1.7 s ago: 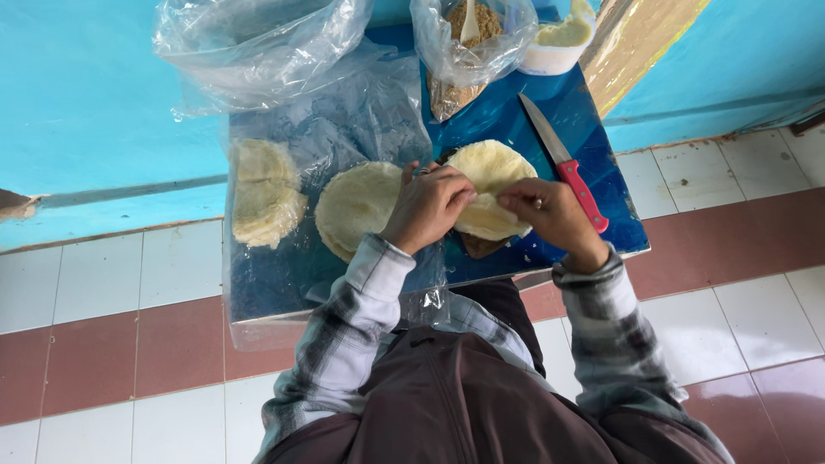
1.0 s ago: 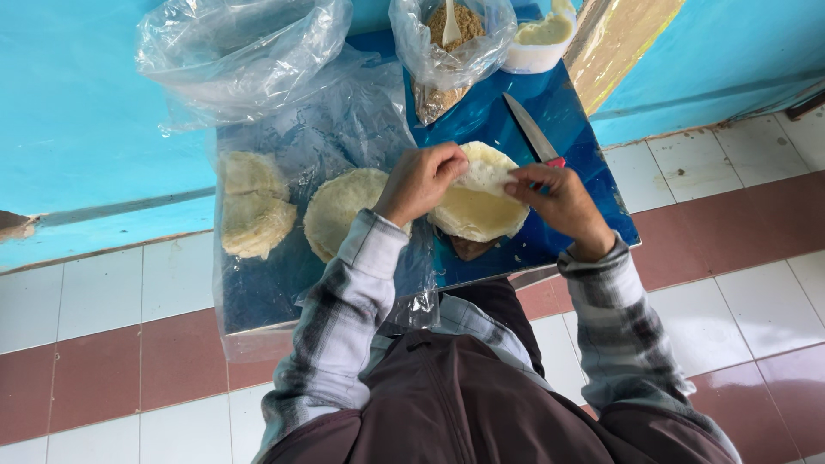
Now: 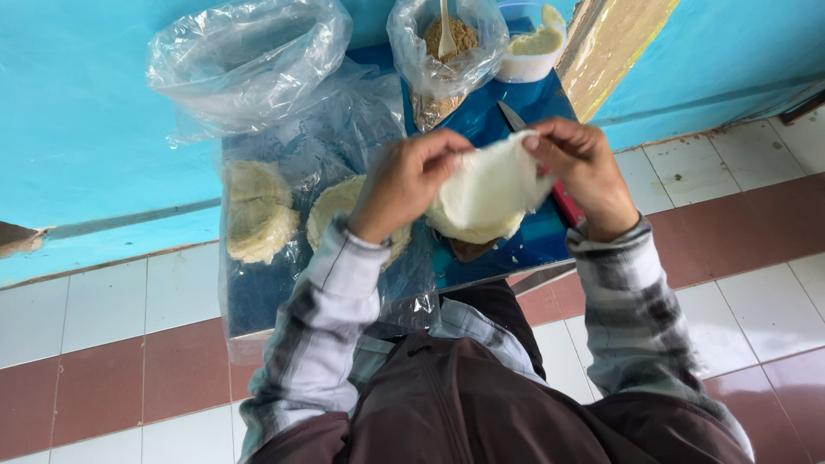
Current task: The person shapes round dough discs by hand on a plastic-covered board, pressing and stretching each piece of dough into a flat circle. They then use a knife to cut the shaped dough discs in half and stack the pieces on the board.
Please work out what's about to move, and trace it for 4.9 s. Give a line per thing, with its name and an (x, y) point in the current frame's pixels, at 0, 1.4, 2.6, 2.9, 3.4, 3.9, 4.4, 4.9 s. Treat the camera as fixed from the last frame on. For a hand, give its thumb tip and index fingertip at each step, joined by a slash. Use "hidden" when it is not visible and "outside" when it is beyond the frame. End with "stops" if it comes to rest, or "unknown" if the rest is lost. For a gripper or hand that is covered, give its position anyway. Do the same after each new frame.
thin round dough wrapper: (491, 183) (461, 180) stops
thin round dough wrapper: (339, 209) (360, 212) (370, 167) (413, 138) (478, 193) (483, 193) (475, 208) (496, 210)
left hand: (463, 156)/(471, 149) (379, 247)/(375, 244) (345, 166)/(343, 166) (387, 144)/(381, 143) (450, 172)/(446, 170) (454, 185)/(458, 175) (467, 201)/(468, 191) (456, 199)/(463, 186)
right hand: (529, 142)/(524, 143) (407, 239)/(403, 230) (399, 142)/(399, 133) (465, 112)/(465, 111) (508, 156)/(512, 154) (504, 161)/(512, 149) (470, 220)/(486, 202) (520, 192)/(510, 188)

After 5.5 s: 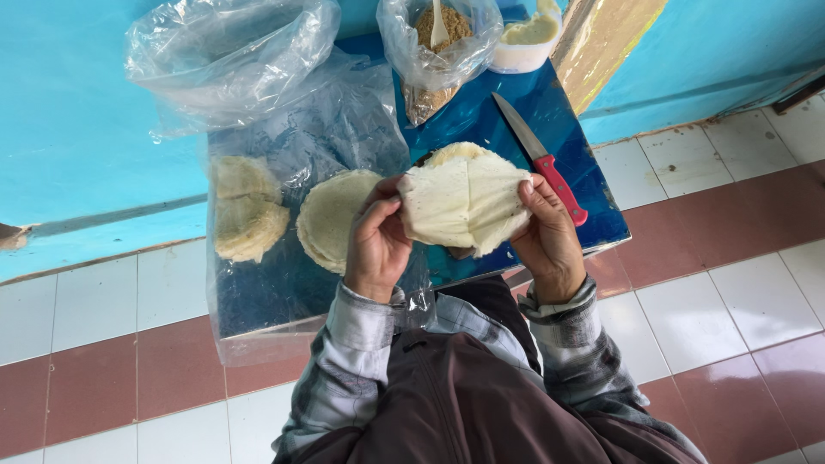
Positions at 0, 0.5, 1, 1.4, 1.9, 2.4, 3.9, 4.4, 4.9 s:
thin round dough wrapper: (498, 202) (546, 189) (463, 184) (466, 190) hidden hidden hidden hidden hidden
thin round dough wrapper: (436, 205) (319, 224) (288, 235) (345, 218) (479, 193) (468, 188) stops
left hand: (391, 204)/(399, 181) (273, 227)/(271, 202) (265, 229)/(260, 206) (336, 205)/(338, 181) (444, 172)/(453, 163) (431, 161)/(432, 152) (375, 247)/(372, 238) (370, 234)/(366, 232) (366, 226)/(365, 224)
right hand: (530, 183)/(524, 180) (579, 158)/(563, 150) (458, 205)/(455, 194) (484, 195)/(481, 171) (511, 184)/(508, 182) (491, 164)/(498, 159) (406, 238)/(400, 230) (393, 240)/(390, 227) (387, 237)/(379, 220)

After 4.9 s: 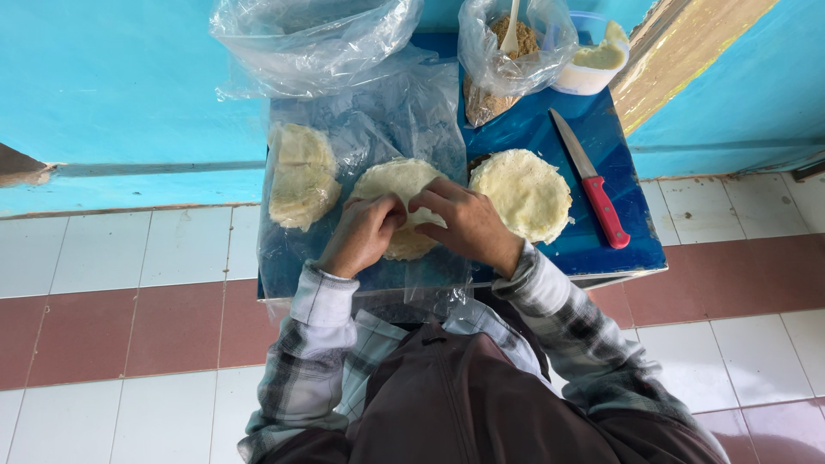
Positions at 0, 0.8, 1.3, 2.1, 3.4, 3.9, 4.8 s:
thin round dough wrapper: (402, 192) (416, 189) (402, 187) (411, 173) (541, 202) (518, 195) (528, 186)
left hand: (399, 217)/(398, 215) (403, 185)/(399, 181) (407, 253)/(405, 236) (374, 201)/(368, 211) (514, 195)/(498, 201) (486, 175)/(483, 163) (381, 245)/(373, 217)
right hand: (420, 231)/(416, 213) (426, 224)/(433, 198) (406, 164)/(413, 157) (430, 134)/(431, 137) (571, 178)/(568, 180) (537, 168)/(544, 167) (424, 226)/(420, 209)

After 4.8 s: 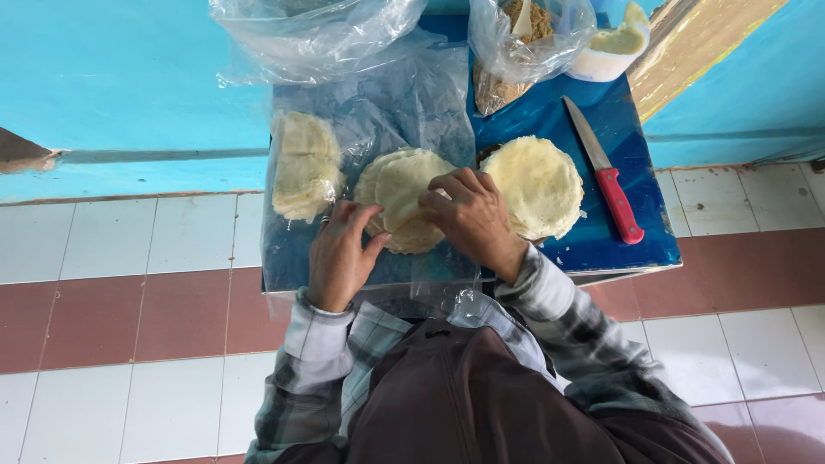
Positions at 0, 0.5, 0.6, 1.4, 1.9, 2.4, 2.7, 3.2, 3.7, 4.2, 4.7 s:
thin round dough wrapper: (405, 193) (428, 198) (438, 211) (544, 198) (547, 194) (524, 188) (527, 187) (536, 185) stops
thin round dough wrapper: hidden hidden hidden (387, 190) (387, 190) (387, 190) (387, 190) (404, 196) (408, 189) (406, 186) (402, 186)
left hand: (387, 236)/(379, 208) (434, 191)/(425, 185) (445, 189)/(436, 188) (509, 161)/(525, 152) (514, 170)/(518, 154) (493, 158)/(493, 139) (492, 175)/(495, 146) (373, 231)/(363, 217) (382, 241)/(372, 227) (404, 243)/(399, 231) (408, 232)/(387, 224)
right hand: (431, 217)/(427, 200) (447, 183)/(443, 172) (457, 211)/(454, 176) (569, 165)/(563, 163) (569, 153)/(560, 157) (537, 145)/(543, 139) (530, 152)/(546, 127) (422, 228)/(422, 218) (407, 232)/(409, 225) (405, 217)/(408, 208) (409, 200)/(412, 193)

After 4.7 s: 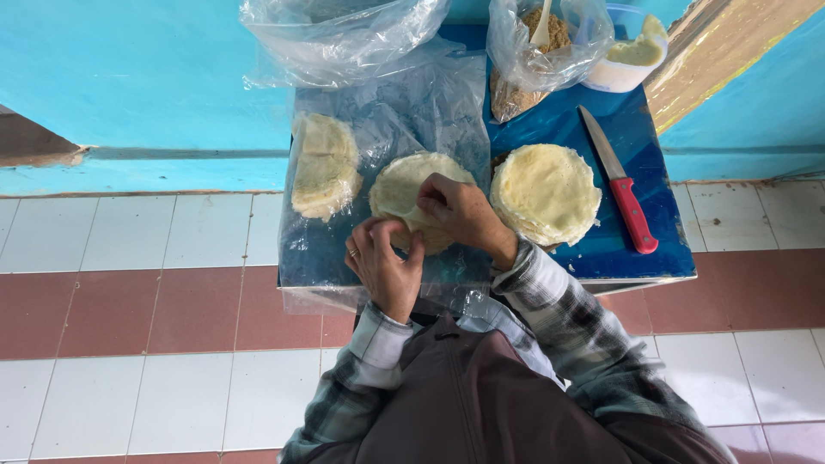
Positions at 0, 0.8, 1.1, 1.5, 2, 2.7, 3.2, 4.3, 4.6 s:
thin round dough wrapper: (415, 189) (410, 186) (414, 178) (430, 164) (463, 156) (532, 192) (538, 192) (548, 191) (548, 191)
thin round dough wrapper: hidden hidden hidden (436, 204) (436, 204) (436, 204) (436, 204) (436, 204) (415, 195)
left hand: (419, 235)/(399, 226) (411, 230)/(390, 206) (408, 212)/(386, 173) (412, 167)/(410, 161) (441, 126)/(449, 127) (518, 159)/(507, 157) (515, 186)/(515, 161) (409, 238)/(410, 227) (428, 237)/(424, 229)
right hand: (421, 204)/(425, 197) (421, 186)/(427, 179) (430, 161)/(436, 154) (421, 178)/(436, 147) (482, 149)/(481, 131) (556, 158)/(558, 165) (562, 163)/(578, 141) (453, 223)/(451, 216) (452, 222)/(449, 213)

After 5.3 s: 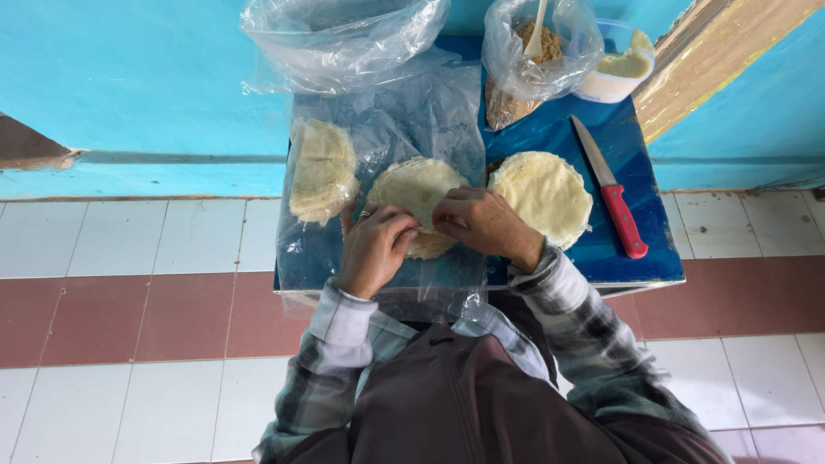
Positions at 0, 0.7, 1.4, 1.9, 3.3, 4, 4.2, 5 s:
left hand: (416, 234)/(415, 230) (381, 233)/(380, 225) (383, 237)/(380, 230) (391, 221)/(383, 228) (411, 222)/(406, 217) (414, 227)/(408, 218) (415, 228)/(410, 218) (413, 248)/(418, 229)
right hand: (440, 228)/(439, 221) (418, 250)/(418, 234) (409, 239)/(415, 233) (418, 223)/(420, 215) (421, 206)/(421, 203) (430, 235)/(430, 222) (428, 231)/(428, 222) (440, 207)/(431, 201)

